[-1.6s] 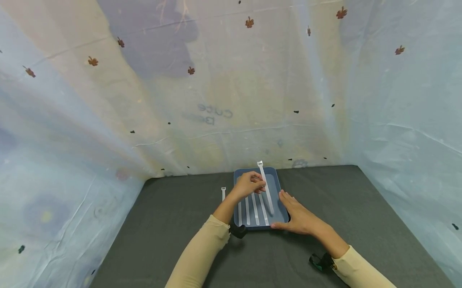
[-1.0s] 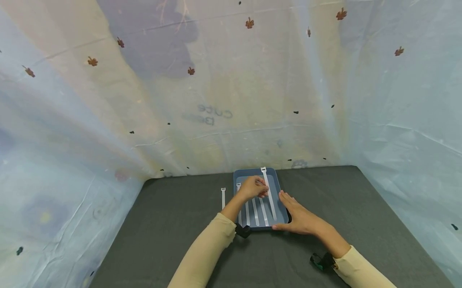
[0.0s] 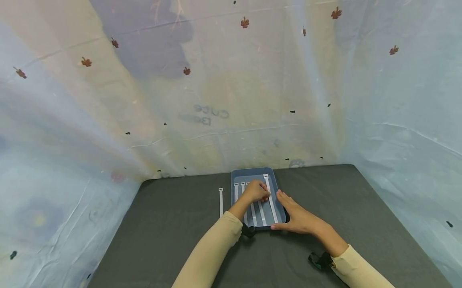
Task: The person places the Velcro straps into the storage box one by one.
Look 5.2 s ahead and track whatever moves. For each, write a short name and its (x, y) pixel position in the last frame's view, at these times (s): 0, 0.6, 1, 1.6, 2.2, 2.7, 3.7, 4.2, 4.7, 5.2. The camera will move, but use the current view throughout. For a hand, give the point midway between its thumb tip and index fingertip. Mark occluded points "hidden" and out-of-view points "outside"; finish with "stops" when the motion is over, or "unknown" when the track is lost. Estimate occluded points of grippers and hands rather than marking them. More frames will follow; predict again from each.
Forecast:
left hand: (266, 195) (266, 197) (266, 195) (255, 188) (236, 184) (222, 189) (216, 198) (217, 198) stops

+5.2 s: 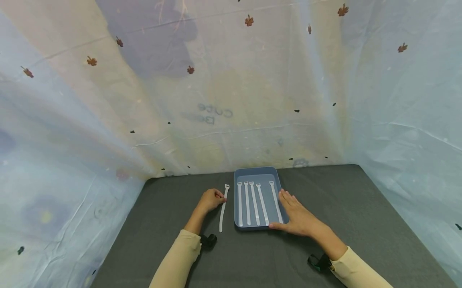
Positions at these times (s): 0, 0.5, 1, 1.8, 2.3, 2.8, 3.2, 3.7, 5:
white Velcro strap: (223, 208) (222, 208) (220, 205) (227, 177) (239, 176) (252, 180) (261, 184) (265, 187) (268, 196)
left hand: (221, 200) (220, 200) (222, 194) (224, 174) (237, 172) (248, 173) (257, 176) (260, 179) (263, 187)

